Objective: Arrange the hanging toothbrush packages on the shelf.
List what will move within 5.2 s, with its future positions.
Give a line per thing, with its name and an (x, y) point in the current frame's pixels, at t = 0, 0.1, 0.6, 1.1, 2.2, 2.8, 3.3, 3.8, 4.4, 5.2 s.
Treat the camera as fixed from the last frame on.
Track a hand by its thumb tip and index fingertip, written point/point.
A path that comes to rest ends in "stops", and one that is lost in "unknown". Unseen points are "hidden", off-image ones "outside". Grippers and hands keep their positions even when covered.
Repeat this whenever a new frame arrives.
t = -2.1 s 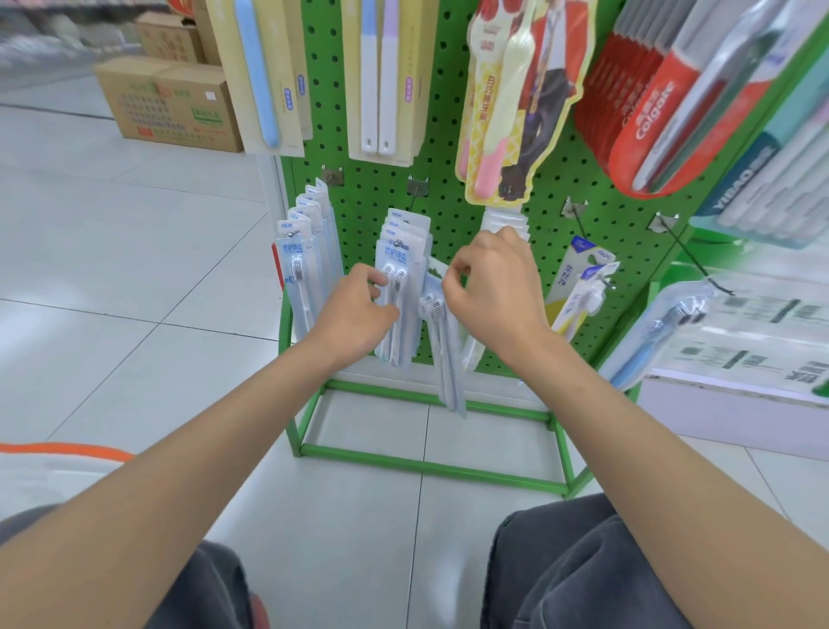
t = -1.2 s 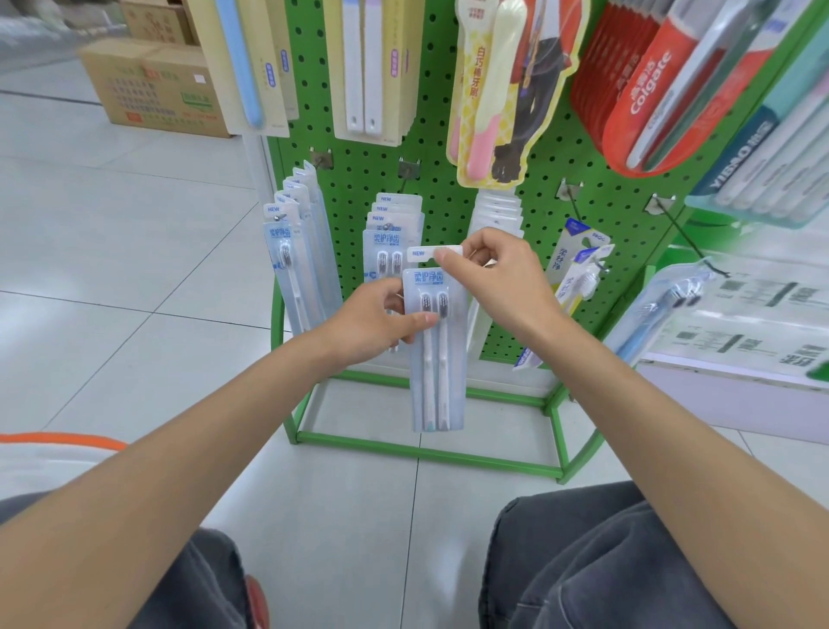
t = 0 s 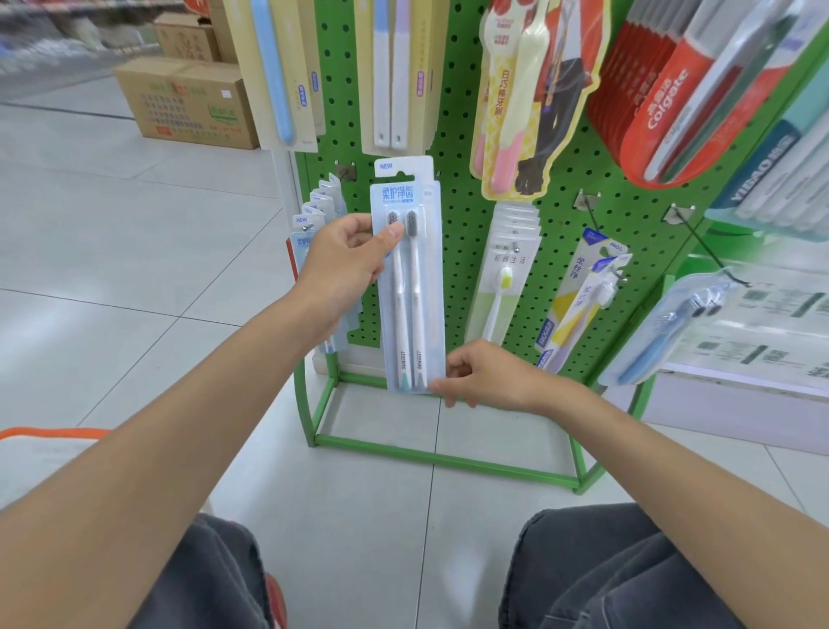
pale blue twin toothbrush pack: (409, 278) (403, 273) (374, 264) (393, 289) (400, 355) (423, 338) (459, 303) (449, 287) (452, 250) (432, 227)
left hand: (397, 221)/(395, 220) (403, 218)/(384, 202) (370, 241)/(351, 174) (383, 249)/(391, 229) (468, 348)/(445, 279) (434, 316)/(445, 296) (413, 286)/(394, 240) (408, 273)/(385, 224) (413, 271)/(416, 232) (409, 271)/(415, 225)
right hand: (425, 385)/(453, 399) (420, 381)/(450, 397) (379, 381)/(395, 351) (388, 352)/(384, 338) (479, 261)/(454, 242) (467, 269)/(465, 265) (484, 250)/(491, 273) (482, 231)/(481, 245) (475, 210)/(470, 207) (443, 224)/(435, 216)

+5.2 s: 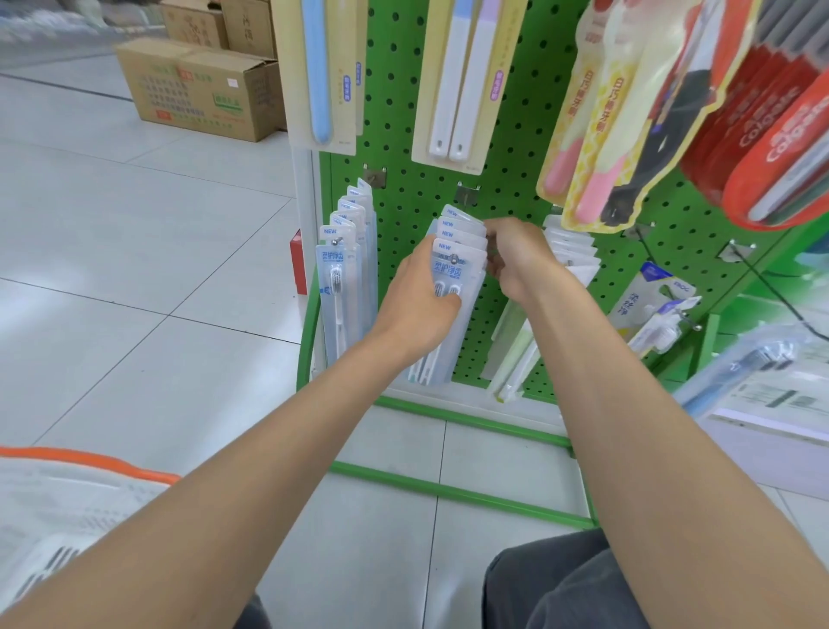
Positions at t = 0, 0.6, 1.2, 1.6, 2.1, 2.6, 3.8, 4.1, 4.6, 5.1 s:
green-bristle toothbrush pack: (534, 342) (534, 342) (544, 337) (539, 348) (541, 355) (546, 391) (542, 418) (541, 410) (551, 396) (559, 424)
left hand: (448, 297)/(458, 244) (440, 293)/(431, 245) (552, 348)/(555, 292) (553, 321)/(544, 286) (548, 329)/(558, 303) (552, 355)/(566, 357) (607, 357)/(580, 357) (596, 396)/(568, 347) (560, 372)/(584, 365) (568, 387)/(593, 380)
right hand: (485, 244)/(477, 235) (493, 263)/(484, 265) (590, 308)/(599, 276) (588, 310)/(580, 314) (597, 311)/(586, 323) (602, 318)/(603, 351) (538, 480)/(544, 475) (522, 505)/(532, 427) (545, 464)/(545, 437) (624, 372)/(629, 369)

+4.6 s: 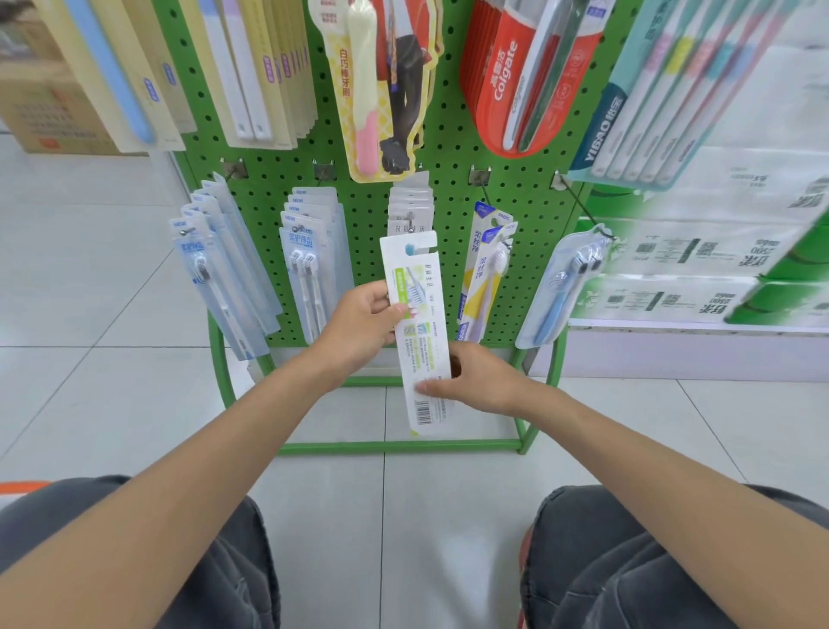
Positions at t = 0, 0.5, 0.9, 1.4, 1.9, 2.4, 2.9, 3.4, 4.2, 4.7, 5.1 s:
green-bristle toothbrush pack: (420, 332) (427, 353) (430, 332) (447, 312) (431, 290) (415, 282) (405, 273) (408, 260) (396, 252) (417, 265) (417, 265)
blue-bristle toothbrush pack: (409, 227) (409, 227) (409, 227) (409, 227) (409, 227) (409, 227) (409, 227) (410, 195) (424, 254) (458, 271) (468, 325)
left hand: (404, 307)/(421, 297) (415, 319)/(436, 309) (412, 306)/(420, 293) (423, 313)/(421, 282) (426, 280)/(416, 240) (408, 270)/(396, 242) (395, 256)/(389, 229) (393, 255)/(390, 224) (385, 235)/(403, 233) (391, 261)/(376, 235) (439, 295)/(444, 290)
right hand: (414, 387)/(419, 367) (454, 295)/(457, 293) (447, 289)/(442, 275) (453, 277)/(435, 277) (444, 266)/(424, 263) (427, 256)/(411, 256) (421, 244)/(410, 257) (449, 205)/(434, 191) (452, 207)/(447, 217) (481, 225)/(471, 233) (481, 251)/(473, 258)

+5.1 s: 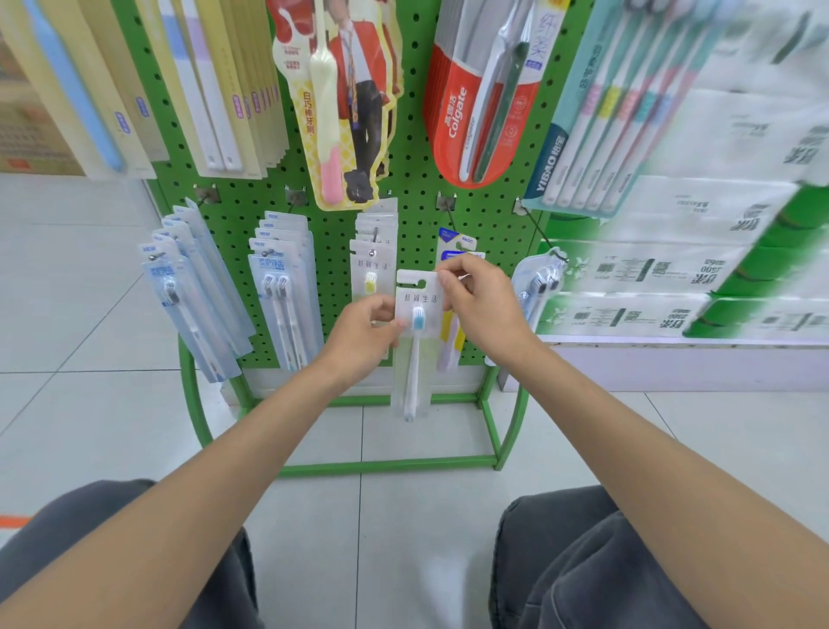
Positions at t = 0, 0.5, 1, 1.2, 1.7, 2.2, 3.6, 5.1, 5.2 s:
blue-bristle toothbrush pack: (416, 345) (404, 341) (401, 347) (403, 339) (406, 343) (403, 335) (415, 343) (404, 298) (396, 295)
left hand: (405, 315)/(410, 310) (396, 302)/(401, 303) (386, 295)/(391, 295) (383, 289)/(390, 290) (382, 286)/(391, 286) (398, 299)/(395, 268) (405, 306)/(413, 284) (368, 265)/(364, 253) (366, 264)/(365, 253)
right hand: (443, 273)/(436, 281) (425, 263)/(433, 284) (408, 331)/(429, 370) (394, 406)/(422, 421) (396, 426)/(409, 426) (385, 417)/(400, 357) (432, 266)/(432, 277) (405, 232)/(394, 240) (397, 235)/(386, 232)

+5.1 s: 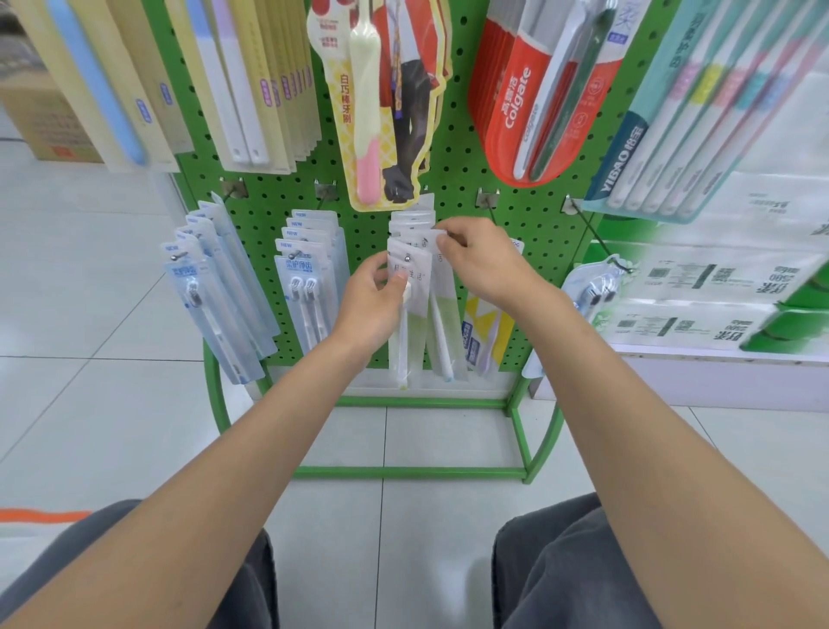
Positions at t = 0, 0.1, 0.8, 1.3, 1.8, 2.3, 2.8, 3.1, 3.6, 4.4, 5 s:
blue-bristle toothbrush pack: (442, 307) (432, 304) (412, 240) (412, 240) (412, 240) hidden hidden hidden hidden hidden hidden
pink-bristle toothbrush pack: hidden hidden (418, 228) (439, 292) (453, 311) (454, 351) (445, 353) (446, 342) (449, 338) (440, 327) (451, 358)
left hand: (402, 270)/(398, 255) (401, 269)/(398, 255) (399, 266)/(406, 248) (394, 264)/(392, 244) (396, 286)/(367, 252) (450, 325)/(440, 312) (456, 320)/(448, 309) (443, 297)/(437, 290) (443, 292)/(437, 279) (450, 322)/(451, 287) (426, 333)/(457, 317)
right hand: (445, 233)/(431, 241) (435, 236)/(423, 233) (437, 234)/(430, 216) (453, 234)/(451, 231) (483, 247)/(476, 239) (489, 273)/(484, 272) (490, 259)/(489, 274) (461, 324)/(469, 345) (458, 451)/(476, 454) (431, 450)/(443, 366) (441, 400)/(441, 374)

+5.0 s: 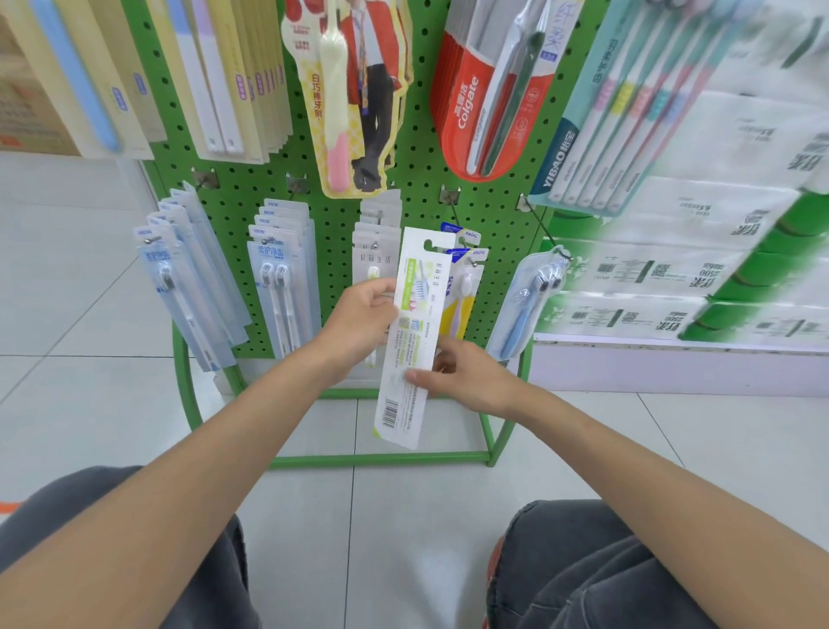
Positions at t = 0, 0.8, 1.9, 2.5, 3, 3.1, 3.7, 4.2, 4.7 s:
pink-bristle toothbrush pack: (414, 337) (426, 341) (426, 323) (419, 275) (413, 262) (413, 260) (383, 222) hidden hidden
white and green single toothbrush pack: hidden hidden hidden hidden hidden hidden hidden (388, 212) (409, 274)
left hand: (391, 315)/(419, 300) (412, 302)/(431, 298) (432, 326)/(411, 307) (379, 276)/(351, 251) (382, 273)/(367, 234) (384, 275)/(368, 235) (382, 273)/(383, 230) (381, 272)/(381, 226) (379, 275)/(360, 229)
right hand: (405, 375)/(406, 353) (472, 263)/(457, 261) (447, 265)/(442, 273) (436, 217)/(432, 239) (424, 206)/(436, 227) (419, 204)/(424, 226) (407, 226)/(390, 226) (400, 218)/(395, 216) (419, 217)/(412, 218)

